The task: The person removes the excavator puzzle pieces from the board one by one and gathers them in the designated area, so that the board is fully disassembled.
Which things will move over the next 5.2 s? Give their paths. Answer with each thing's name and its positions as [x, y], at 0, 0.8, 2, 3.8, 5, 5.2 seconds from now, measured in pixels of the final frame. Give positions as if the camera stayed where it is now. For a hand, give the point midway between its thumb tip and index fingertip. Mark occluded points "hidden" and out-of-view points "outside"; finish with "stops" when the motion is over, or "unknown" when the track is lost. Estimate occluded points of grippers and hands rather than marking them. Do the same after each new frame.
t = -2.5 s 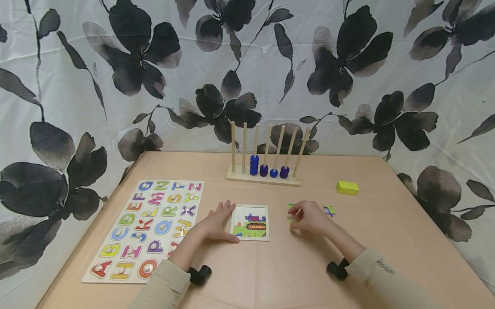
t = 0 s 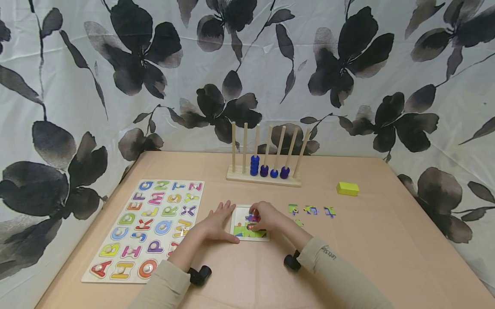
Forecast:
purple and red jigsaw piece: [251, 220] [251, 219] [268, 215] [315, 224] stops
right hand: [248, 224] [249, 223] [268, 217] [316, 226] [301, 218] [294, 217]

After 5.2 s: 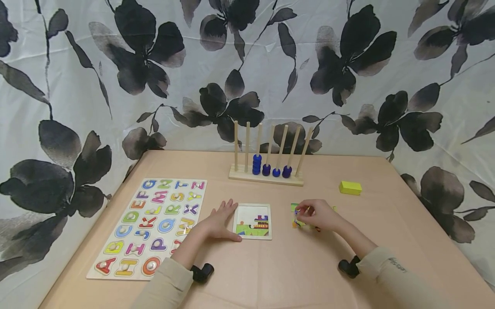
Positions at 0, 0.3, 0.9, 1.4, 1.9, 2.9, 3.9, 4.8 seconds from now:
purple striped jigsaw edge piece: [262, 219] [262, 219] [262, 219] [262, 219] [262, 218] [262, 218] [278, 217] [318, 218]
right hand: [296, 216] [285, 215] [265, 214] [259, 220] [259, 224] [260, 223] [276, 221] [318, 221]

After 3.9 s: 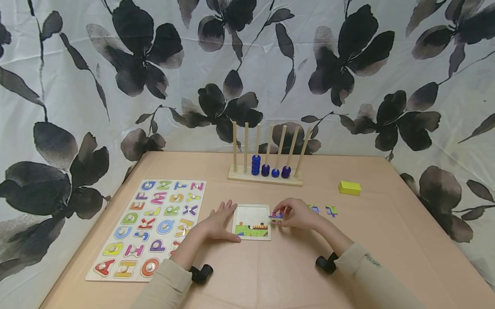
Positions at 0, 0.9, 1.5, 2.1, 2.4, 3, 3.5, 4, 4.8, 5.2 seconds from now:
purple striped jigsaw edge piece: [277, 217] [317, 217] [332, 221] [335, 224] stops
right hand: [275, 221] [317, 220] [333, 224] [338, 229] [337, 229] [331, 225] [312, 222] [287, 223] [249, 229] [241, 231]

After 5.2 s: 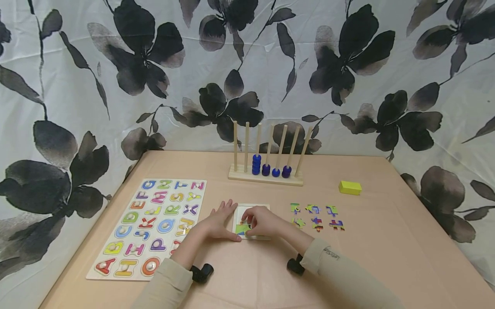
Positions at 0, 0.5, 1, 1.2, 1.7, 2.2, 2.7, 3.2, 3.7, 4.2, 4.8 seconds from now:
green and blue jigsaw corner piece: [241, 229] [241, 229] [241, 229] [241, 229] [242, 227] [252, 230] [277, 234] [296, 240] [299, 240] stops
right hand: [242, 230] [242, 230] [242, 230] [242, 230] [242, 229] [252, 231] [277, 237] [297, 241] [301, 243] [301, 242] [283, 236]

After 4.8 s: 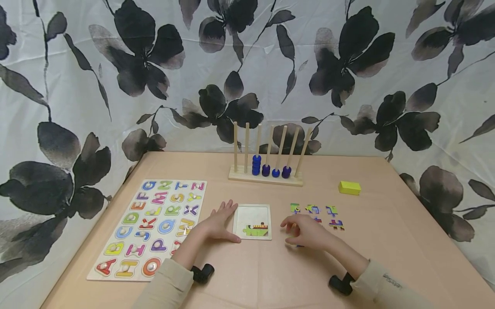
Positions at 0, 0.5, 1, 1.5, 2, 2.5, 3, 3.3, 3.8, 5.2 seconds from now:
green jigsaw edge piece with track pattern: [251, 231] [251, 231] [251, 231] [249, 231] [249, 231] [251, 230] [264, 227] [276, 227] [299, 230] [319, 243]
right hand: [283, 236] [261, 232] [248, 231] [249, 234] [248, 234] [249, 233] [260, 230] [271, 230] [297, 233] [318, 246]

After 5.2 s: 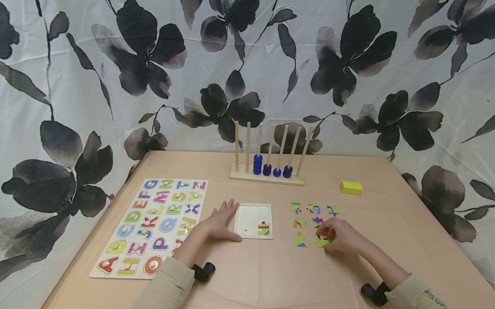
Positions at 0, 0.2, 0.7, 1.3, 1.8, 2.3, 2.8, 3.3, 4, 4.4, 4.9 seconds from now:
green and red jigsaw corner piece: [264, 229] [264, 229] [264, 229] [264, 229] [264, 229] [263, 229] [263, 228] [263, 228] [285, 222] [307, 224] [336, 231]
right hand: [320, 244] [318, 242] [303, 235] [276, 232] [262, 231] [262, 233] [263, 232] [263, 232] [285, 224] [308, 226] [338, 233]

